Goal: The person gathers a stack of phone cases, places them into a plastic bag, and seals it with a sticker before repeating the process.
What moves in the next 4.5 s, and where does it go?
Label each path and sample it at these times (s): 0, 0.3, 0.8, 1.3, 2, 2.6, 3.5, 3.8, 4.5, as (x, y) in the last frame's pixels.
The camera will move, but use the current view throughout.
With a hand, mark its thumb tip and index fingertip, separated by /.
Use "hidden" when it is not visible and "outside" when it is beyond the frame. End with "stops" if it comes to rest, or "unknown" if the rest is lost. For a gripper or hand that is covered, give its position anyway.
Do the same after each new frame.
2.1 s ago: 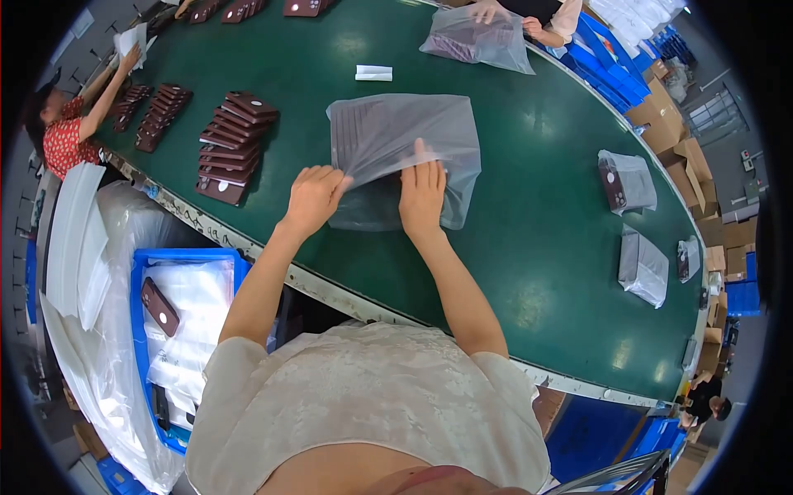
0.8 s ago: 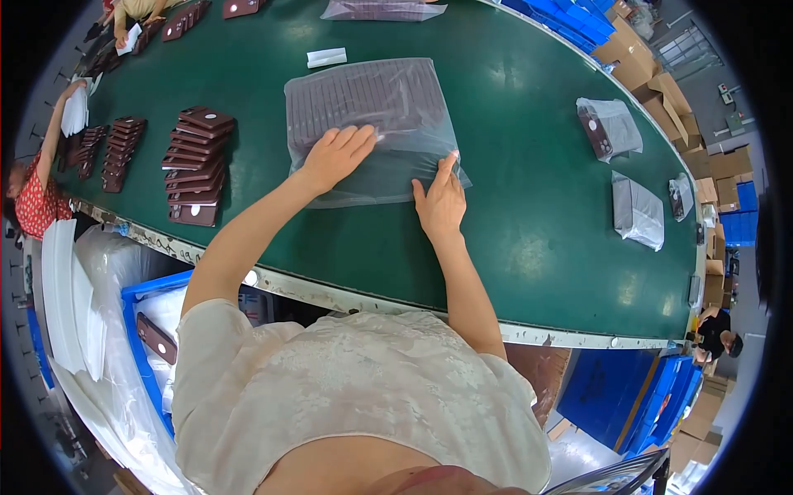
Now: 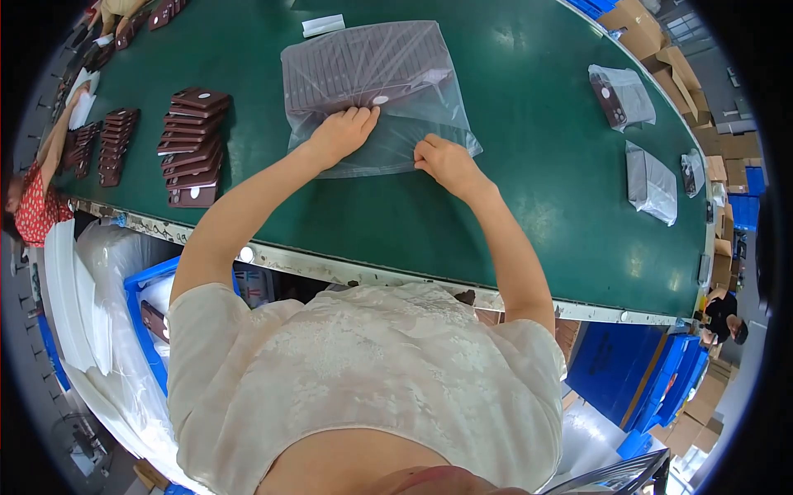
translucent bag filled with phone cases: (374, 94) (375, 89) (379, 94) (365, 81) (350, 68) (355, 65) (372, 72) stops
thin adhesive backing strip: hidden (412, 192) (500, 236) (555, 267) stops
white sticker sheet: (323, 25) (323, 25) (323, 25) (323, 25) (323, 25) (323, 25) (313, 56) (304, 72) (250, 22)
left hand: (359, 128)/(375, 108) (362, 126)/(379, 107) (369, 129)/(383, 111) (362, 125)/(369, 109) (266, 89)/(275, 92) (281, 79)/(276, 81) (289, 38)/(288, 45) (278, 63)/(279, 67) (266, 41)/(247, 28)
right hand: (421, 165)/(424, 158) (444, 211)/(449, 208) (577, 273)/(580, 271) (472, 81)/(471, 84) (471, 60)/(465, 66) (446, 82)/(445, 86) (309, 51)/(304, 41) (293, 74)/(291, 67) (387, 109)/(378, 113)

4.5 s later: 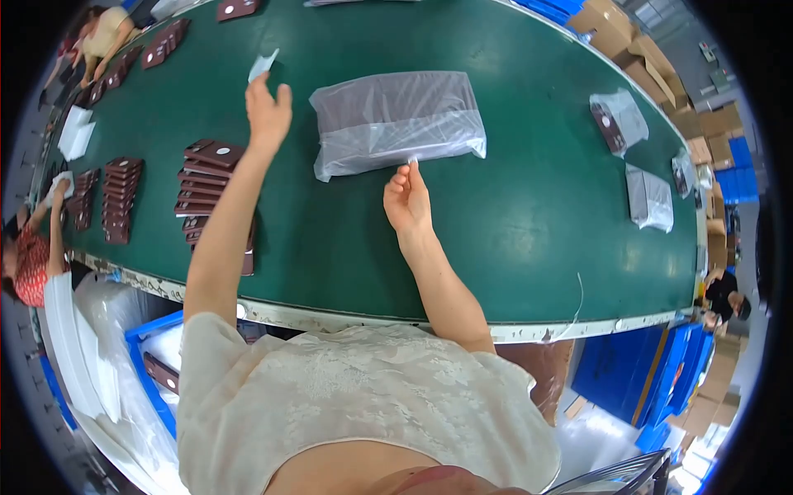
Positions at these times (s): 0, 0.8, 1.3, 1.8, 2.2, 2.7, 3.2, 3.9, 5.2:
thin adhesive backing strip: (580, 301) (585, 302) (501, 387) hidden hidden hidden hidden hidden hidden
white sticker sheet: (263, 66) (266, 81) stops
stack of maroon phone cases: (208, 192) (208, 192) (208, 192) (208, 192) (220, 221) (209, 176) (213, 189) (259, 217) (252, 200)
left hand: (286, 86)/(264, 71) (325, 142)/(322, 120) (295, 161)/(302, 148) (248, 263)/(250, 249) (218, 282)/(227, 270) (198, 193)/(176, 194) (211, 217)/(179, 210) (219, 231)/(219, 218) (208, 230)/(243, 220)
right hand: (417, 163)/(408, 168) (575, 330)/(587, 337) (529, 391)/(530, 389) (411, 202)/(399, 191) (210, 183)/(218, 149) (207, 174)/(216, 136) (217, 200)/(226, 148) (261, 208)/(271, 190) (265, 228)/(244, 174)

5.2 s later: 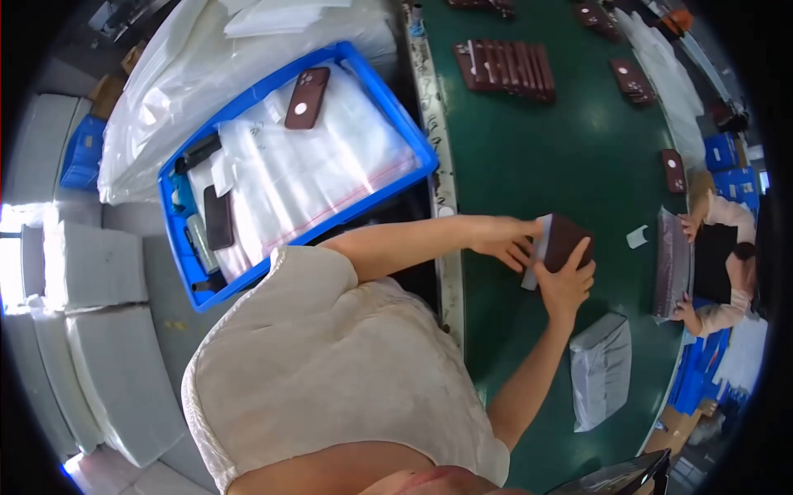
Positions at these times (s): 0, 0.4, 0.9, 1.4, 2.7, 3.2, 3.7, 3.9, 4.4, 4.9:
stack of maroon phone cases: (560, 249) (557, 255) (560, 263) (560, 293) (559, 186) (542, 184) (544, 200) (575, 220) (587, 262) (587, 262)
translucent plastic bag: hidden (340, 155) (411, 129) (588, 185) (588, 232) (546, 215) (578, 213) (573, 221) (600, 201) (600, 201)
stack of maroon phone cases: (504, 68) (504, 68) (504, 68) (504, 68) (504, 68) (504, 68) (504, 68) (504, 68) (513, 86) (537, 127)
left hand: (543, 219)/(543, 241) (344, 169)/(337, 163) (411, 69)/(414, 79) (566, 160)/(563, 167) (469, 224)/(476, 221) (434, 247)/(438, 244) (535, 203)/(539, 173) (545, 224)/(555, 199) (463, 85)/(456, 84) (521, 121)/(504, 111)
right hand: (536, 264)/(584, 240) (541, 267)/(586, 240) (541, 276)/(586, 244) (558, 305)/(602, 288) (552, 193)/(595, 181) (534, 198)/(582, 185) (525, 243)/(564, 229) (547, 252)/(566, 223) (540, 115)/(556, 105) (539, 136)/(547, 142)

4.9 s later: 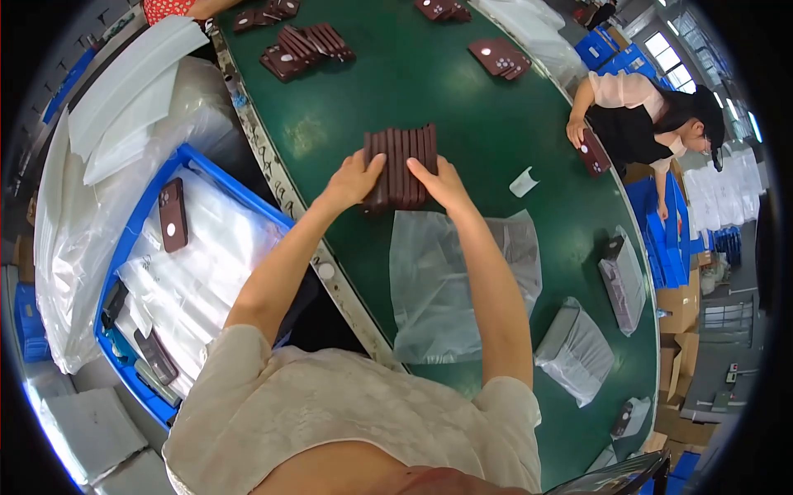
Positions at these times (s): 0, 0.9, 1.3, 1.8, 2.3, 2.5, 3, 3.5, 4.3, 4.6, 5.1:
translucent plastic bag: (456, 287) (456, 287) (456, 287) (456, 287) (456, 287) (456, 287) (456, 287) (534, 341) (506, 315) (495, 297) (481, 281)
stack of maroon phone cases: (400, 166) (386, 182) (393, 164) (383, 186) (411, 159) (406, 165) (438, 171) (491, 364) (487, 287) (472, 264) (446, 266)
left hand: (383, 161)/(365, 154) (373, 187)/(352, 162) (383, 189)/(358, 146) (370, 169)/(359, 188) (365, 183)/(372, 158) (376, 198)/(386, 175) (421, 274)/(420, 250) (478, 323)/(475, 320) (448, 329)/(452, 319) (434, 335)/(442, 331) (410, 310)/(403, 311)
right hand: (410, 168)/(424, 166) (389, 195)/(417, 174) (394, 200)/(426, 169) (369, 201)/(416, 160) (460, 139)/(452, 137) (401, 172)/(443, 157) (447, 187)/(454, 153) (493, 407)/(511, 348) (472, 310)/(521, 287) (448, 285)/(496, 254) (430, 296)/(481, 269)

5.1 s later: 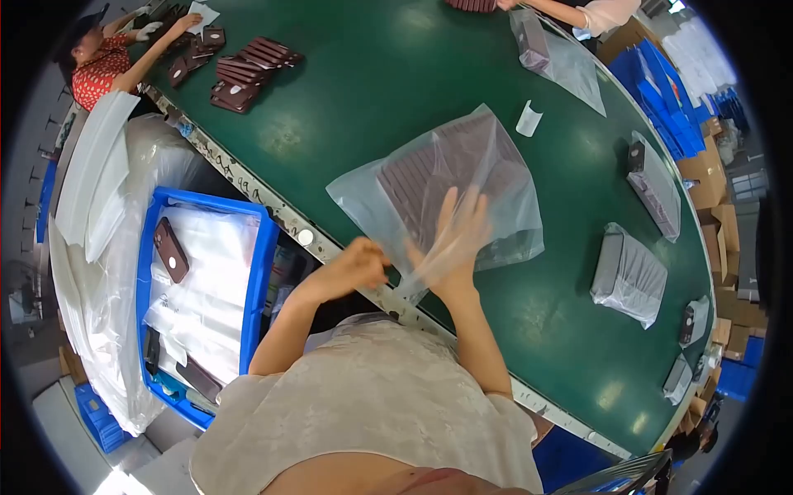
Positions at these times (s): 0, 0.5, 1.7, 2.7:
translucent plastic bag: (440, 196) (431, 175) (448, 163) (464, 170)
stack of maroon phone cases: (419, 198) hidden (429, 143) (452, 150)
left hand: (390, 258)/(388, 261) (357, 199)/(368, 211) (390, 181)/(392, 200) (294, 54)/(276, 47)

